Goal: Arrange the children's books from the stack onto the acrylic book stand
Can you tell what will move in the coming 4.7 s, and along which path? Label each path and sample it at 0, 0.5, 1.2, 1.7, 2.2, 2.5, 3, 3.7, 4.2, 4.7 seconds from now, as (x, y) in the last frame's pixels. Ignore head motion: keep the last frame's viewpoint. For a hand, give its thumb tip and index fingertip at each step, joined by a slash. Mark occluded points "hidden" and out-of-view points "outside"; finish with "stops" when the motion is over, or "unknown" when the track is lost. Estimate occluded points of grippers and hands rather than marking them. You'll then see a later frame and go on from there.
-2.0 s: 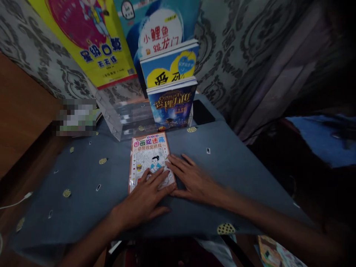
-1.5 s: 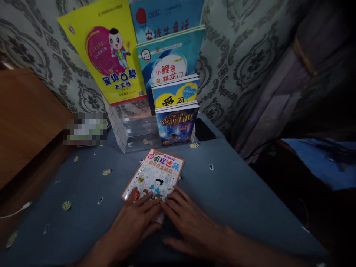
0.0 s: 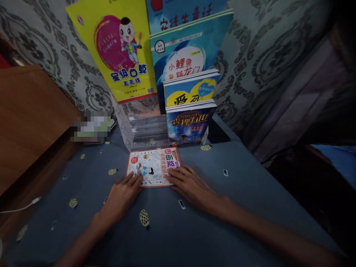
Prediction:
orange-bordered children's picture puzzle book: (154, 167) (156, 167) (156, 168) (155, 169) (155, 168) (156, 168) (156, 167) (156, 167) (155, 173) (149, 199)
left hand: (140, 187)/(143, 178) (164, 170)/(167, 164) (171, 172)/(181, 168) (175, 187)/(177, 177) (174, 180)/(175, 177) (175, 182)/(175, 177) (150, 187)/(152, 178) (137, 169)/(139, 163) (134, 168)/(131, 165) (124, 201)/(124, 197)
right hand: (172, 184)/(164, 180) (183, 163)/(173, 158) (187, 164)/(178, 153) (183, 169)/(175, 165) (182, 168)/(177, 170) (181, 171)/(178, 170) (180, 175)/(175, 168) (180, 175)/(175, 168) (180, 173)/(175, 171) (172, 172)/(167, 173)

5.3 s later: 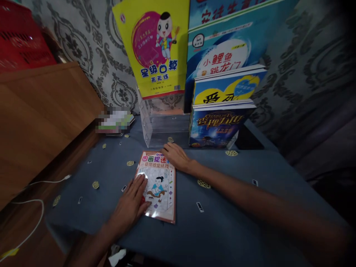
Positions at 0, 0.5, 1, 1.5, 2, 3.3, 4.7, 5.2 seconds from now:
orange-bordered children's picture puzzle book: (155, 182) (157, 175) (157, 175) (157, 176) (157, 177) (162, 181) (163, 183) (155, 178)
left hand: (146, 199)/(148, 179) (149, 192)/(149, 174) (150, 192)/(150, 174) (146, 170)/(144, 162) (143, 169)/(140, 165) (179, 185)/(173, 188) (148, 168)/(146, 164) (127, 151)/(141, 164)
right hand: (165, 154)/(163, 154) (170, 179)/(165, 176) (177, 221)/(166, 215) (176, 200)/(169, 194) (178, 192)/(172, 191) (187, 188)/(179, 175) (179, 185)/(172, 180) (179, 181)/(165, 172)

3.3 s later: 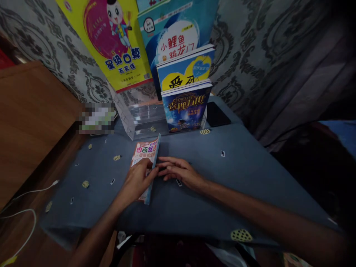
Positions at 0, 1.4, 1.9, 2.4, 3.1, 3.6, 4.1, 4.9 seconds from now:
orange-bordered children's picture puzzle book: (142, 167) (145, 169) (132, 164) (132, 158) (128, 158) (90, 46) (105, 59) (105, 61)
left hand: (157, 167)/(153, 171) (130, 158)/(130, 156) (103, 145)/(121, 155) (99, 152)/(113, 152) (99, 145)/(116, 150) (36, 26)/(72, 49) (65, 44)/(92, 60) (67, 51)/(90, 63)
right hand: (165, 168)/(158, 159) (156, 167)/(153, 165) (147, 161)/(141, 157) (153, 161)/(148, 148) (140, 141)/(137, 138) (104, 23)/(109, 26) (120, 42)/(119, 40) (117, 40)/(116, 43)

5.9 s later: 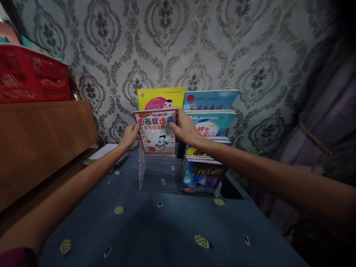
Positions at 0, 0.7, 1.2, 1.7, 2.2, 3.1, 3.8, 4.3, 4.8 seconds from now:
orange-bordered children's picture puzzle book: (157, 132) (159, 134) (159, 134) (158, 135) (159, 136) (161, 140) stops
thin white booklet: (105, 153) (105, 153) (105, 153) (105, 153) (105, 153) (104, 153) (106, 161) (136, 227) (149, 229)
left hand: (141, 122)/(143, 128) (142, 126)/(141, 130) (141, 128)/(140, 134) (141, 129)/(139, 136) (140, 131)/(140, 137) (113, 162)/(110, 156) (110, 171)/(112, 172) (133, 195)/(132, 200) (129, 214)/(127, 208)
right hand: (171, 124)/(169, 110) (167, 141)/(159, 135) (166, 149)/(158, 145) (170, 162)/(161, 158) (177, 192)/(168, 189) (171, 219)/(166, 221) (172, 219)/(165, 221) (171, 220)/(165, 223) (176, 222)/(167, 220)

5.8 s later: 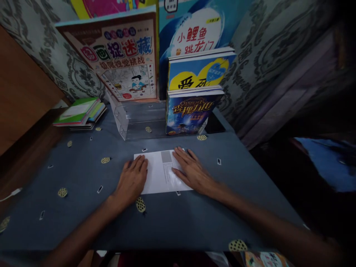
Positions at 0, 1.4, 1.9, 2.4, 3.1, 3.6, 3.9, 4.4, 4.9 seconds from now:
thin white booklet: (163, 171) (164, 172) (164, 172) (164, 172) (164, 172) (164, 172) (164, 172) (165, 171) (172, 167)
left hand: (145, 169)/(149, 161) (142, 166)/(147, 157) (157, 193)/(174, 188) (133, 202)/(149, 193) (130, 201)/(145, 192) (155, 194)/(166, 185) (152, 197)/(167, 184) (156, 193)/(168, 182) (155, 181)/(160, 184)
right hand: (174, 168)/(170, 152) (199, 198)/(184, 182) (198, 197)/(184, 183) (170, 210)/(162, 192) (190, 214)/(180, 193) (191, 212)/(180, 196) (173, 187)/(160, 178) (180, 169)/(171, 160) (211, 153)/(190, 156)

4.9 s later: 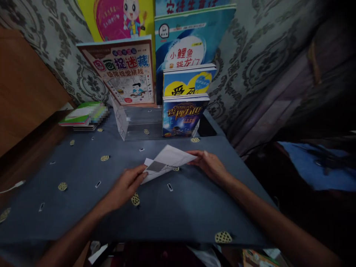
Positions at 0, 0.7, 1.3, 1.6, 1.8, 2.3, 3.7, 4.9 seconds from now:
thin white booklet: (165, 162) (162, 172) stops
left hand: (149, 172)/(153, 177) (139, 159)/(142, 154) (147, 157)/(150, 151) (147, 157)/(150, 151) (147, 157)/(150, 150) (144, 158)/(149, 154) (173, 161)/(182, 157) (144, 191)/(152, 177)
right hand: (199, 151)/(182, 154) (173, 175)/(179, 175) (154, 161)/(147, 150) (174, 155)/(166, 146) (175, 153)/(167, 145) (174, 153)/(167, 145) (175, 143)/(169, 140) (172, 154)/(168, 143)

